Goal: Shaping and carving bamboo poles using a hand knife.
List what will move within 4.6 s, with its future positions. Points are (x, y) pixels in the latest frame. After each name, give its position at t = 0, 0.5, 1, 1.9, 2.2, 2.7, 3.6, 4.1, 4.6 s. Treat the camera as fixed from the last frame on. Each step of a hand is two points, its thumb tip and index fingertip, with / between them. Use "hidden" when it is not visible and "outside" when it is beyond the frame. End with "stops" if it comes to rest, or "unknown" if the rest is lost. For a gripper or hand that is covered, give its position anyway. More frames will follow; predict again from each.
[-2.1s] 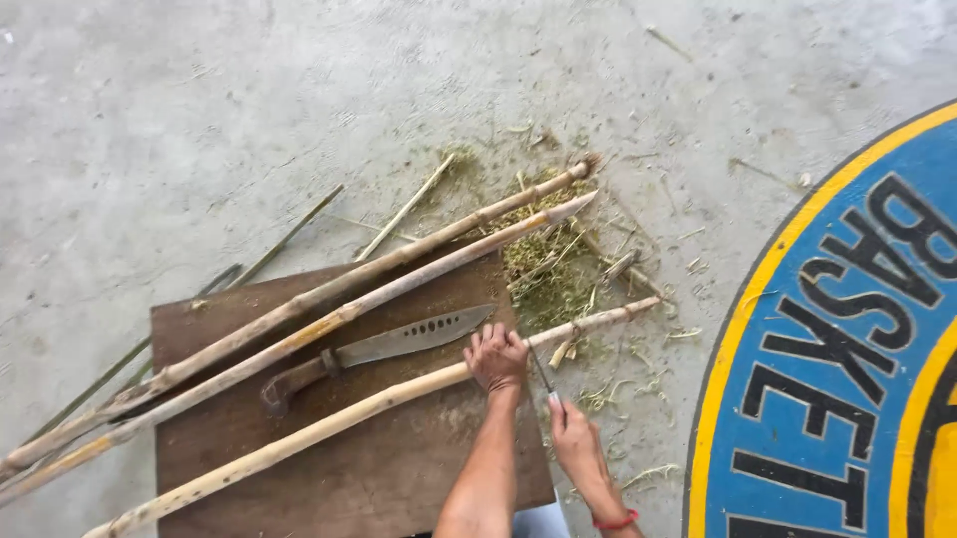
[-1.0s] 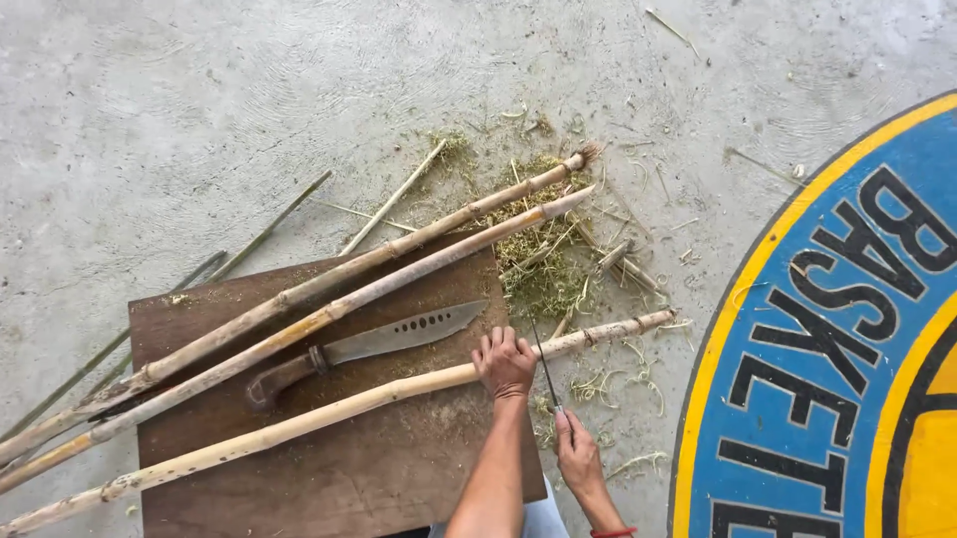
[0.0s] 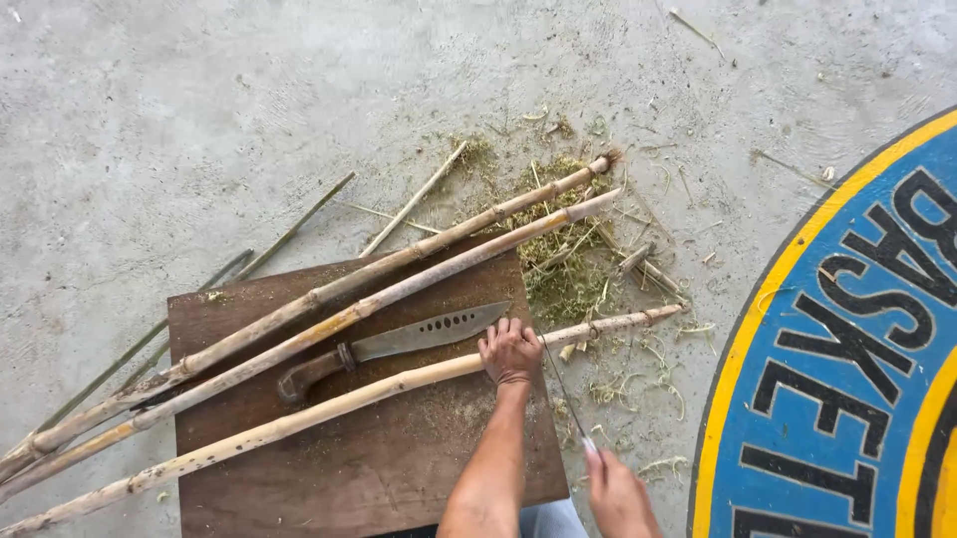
small thin-bladed hand saw: (580, 429) (559, 386) (558, 395) (590, 433) (587, 438) (567, 393) (597, 442) (575, 426) (569, 400)
right hand: (592, 452)/(593, 461) (566, 400)/(566, 405) (563, 414)/(564, 412) (604, 460)/(601, 437) (601, 464)/(602, 470) (574, 405)/(575, 413) (612, 471)/(615, 474) (584, 443)/(587, 450) (575, 409)/(577, 423)

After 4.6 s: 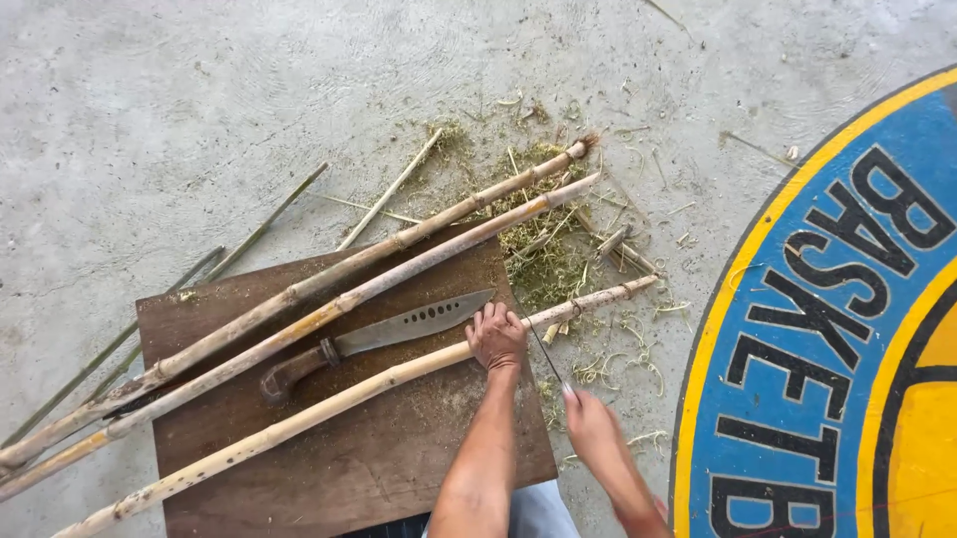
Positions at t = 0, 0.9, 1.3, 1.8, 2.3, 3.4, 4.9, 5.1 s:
small thin-bladed hand saw: (561, 381) (555, 372) (572, 403) (585, 426) (588, 433) (558, 384) (554, 371) (558, 371)
left hand: (506, 315)/(504, 317) (515, 327)/(512, 326) (514, 326)/(510, 324) (512, 327)/(510, 326) (518, 353)/(495, 341) (505, 362)/(508, 342) (511, 363)/(509, 337) (508, 354)/(508, 333)
right hand: (568, 389)/(569, 402) (559, 386)/(562, 400) (584, 407)/(589, 418) (600, 451)/(600, 457) (602, 453)/(603, 458) (562, 392)/(563, 404) (562, 382)/(565, 396) (566, 389)/(568, 400)

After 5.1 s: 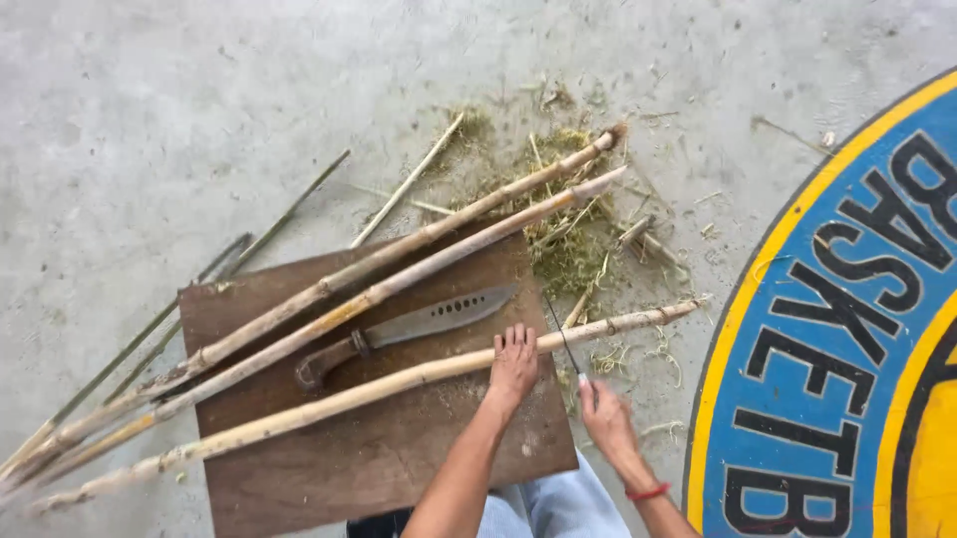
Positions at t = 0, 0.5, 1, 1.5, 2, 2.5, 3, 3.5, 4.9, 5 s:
pale bamboo pole: (374, 390) (383, 385) (383, 381) (393, 386) (393, 385) (383, 383) (383, 381) (381, 386) (400, 372) (400, 371)
small thin-bladed hand saw: (577, 371) (575, 375) (575, 374) (572, 372) (566, 384) (598, 430) (568, 379) (577, 398) (570, 376) (571, 369)
left hand: (528, 352)/(527, 331) (461, 331)/(428, 361) (455, 336)/(451, 397) (458, 345)/(458, 401) (448, 341)/(449, 399) (442, 348)/(449, 408) (441, 361)/(446, 406) (440, 352)/(443, 410) (532, 328)/(517, 325) (534, 323)/(518, 320)
right hand: (585, 390)/(587, 400) (581, 388)/(584, 395) (581, 386)/(584, 390) (576, 382)/(579, 384) (568, 406)/(571, 404) (612, 448)/(613, 439) (574, 397)/(574, 393) (577, 397)/(576, 396) (575, 389)/(578, 395) (575, 383)/(577, 389)

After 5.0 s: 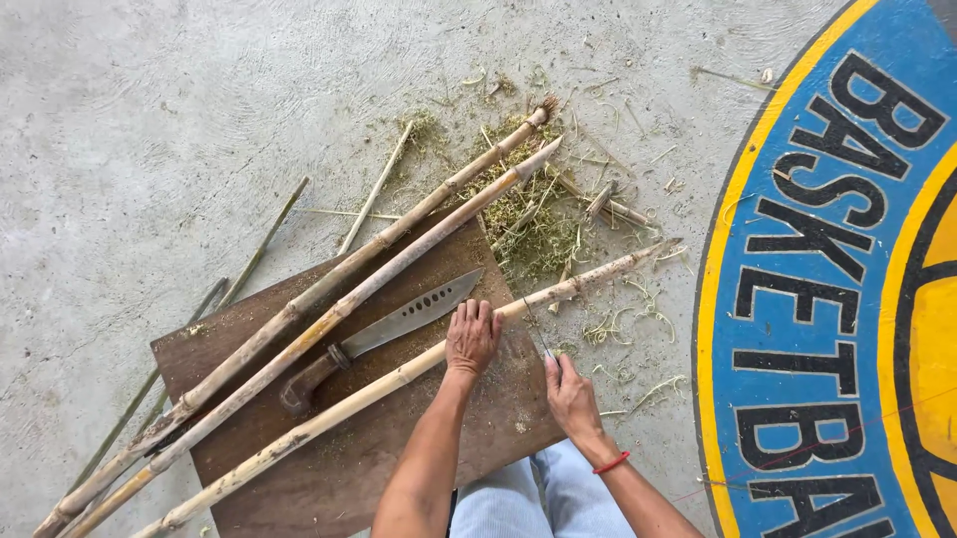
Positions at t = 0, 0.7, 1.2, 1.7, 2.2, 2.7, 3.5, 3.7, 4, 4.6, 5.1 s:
pale bamboo pole: (381, 386) (371, 403) (378, 403) (379, 399) (379, 400) (383, 392) (381, 396) stops
small thin-bladed hand saw: (544, 348) (545, 347) (577, 381) (584, 388) (560, 368) (583, 394) (565, 377) (556, 360) (570, 381) (549, 355) (536, 334)
right hand: (549, 360)/(554, 366) (549, 353)/(557, 364) (585, 394)/(595, 410) (595, 401)/(604, 412) (566, 375)/(576, 392) (595, 413)/(601, 419) (574, 388)/(580, 395) (559, 366)/(566, 379) (573, 390)/(579, 403) (554, 362)/(562, 372) (543, 349)/(551, 361)

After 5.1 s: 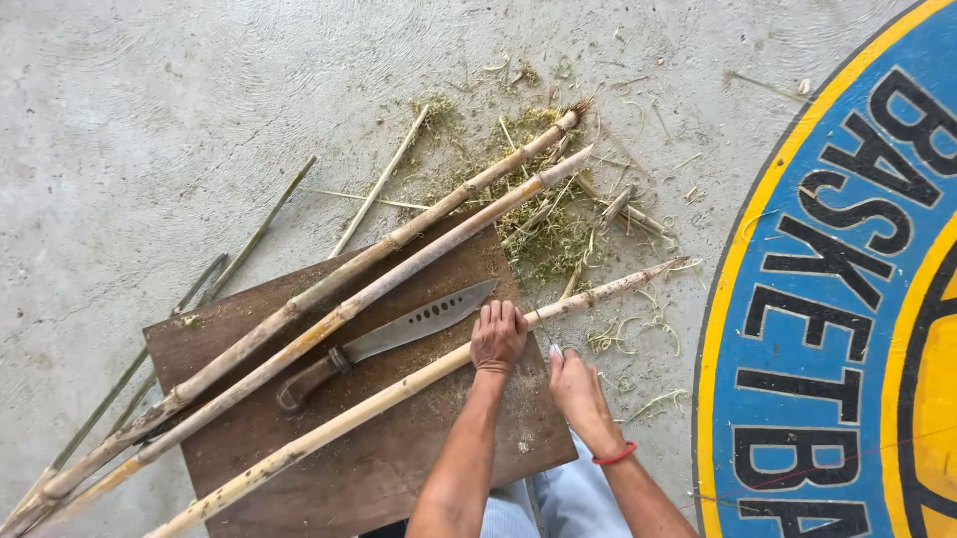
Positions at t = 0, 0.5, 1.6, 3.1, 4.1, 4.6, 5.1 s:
small thin-bladed hand saw: (552, 345) (555, 348) (587, 402) (559, 361) (551, 343) stops
left hand: (516, 310)/(509, 317) (516, 310)/(509, 317) (516, 311)/(509, 315) (509, 305)/(502, 312) (508, 298)/(501, 305) (509, 298)/(500, 296) (513, 298)/(505, 302)
right hand: (559, 363)/(566, 375) (557, 359)/(564, 371) (593, 417)/(599, 428) (562, 368)/(567, 379) (551, 346)/(560, 356) (558, 346)/(566, 360) (559, 342)/(566, 356)

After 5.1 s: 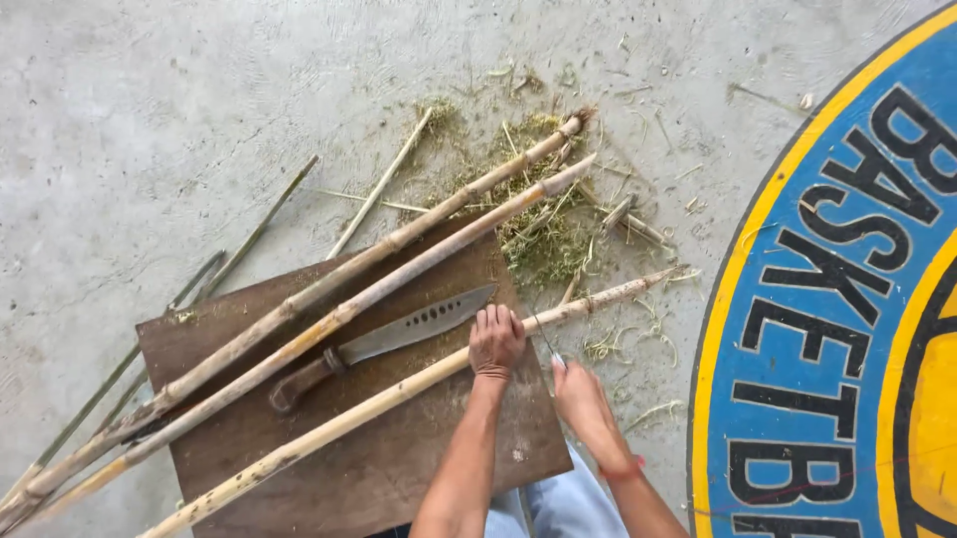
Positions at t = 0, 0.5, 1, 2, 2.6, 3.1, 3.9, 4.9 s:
small thin-bladed hand saw: (555, 356) (557, 362) (557, 366) (560, 382) (554, 359) (561, 369) (551, 347) (560, 363)
right hand: (557, 358)/(563, 372) (563, 370)/(570, 378) (563, 384)/(566, 371) (566, 398)/(567, 405) (558, 374)/(563, 386) (566, 388)/(568, 401) (557, 366)/(561, 376) (567, 382)/(571, 390)

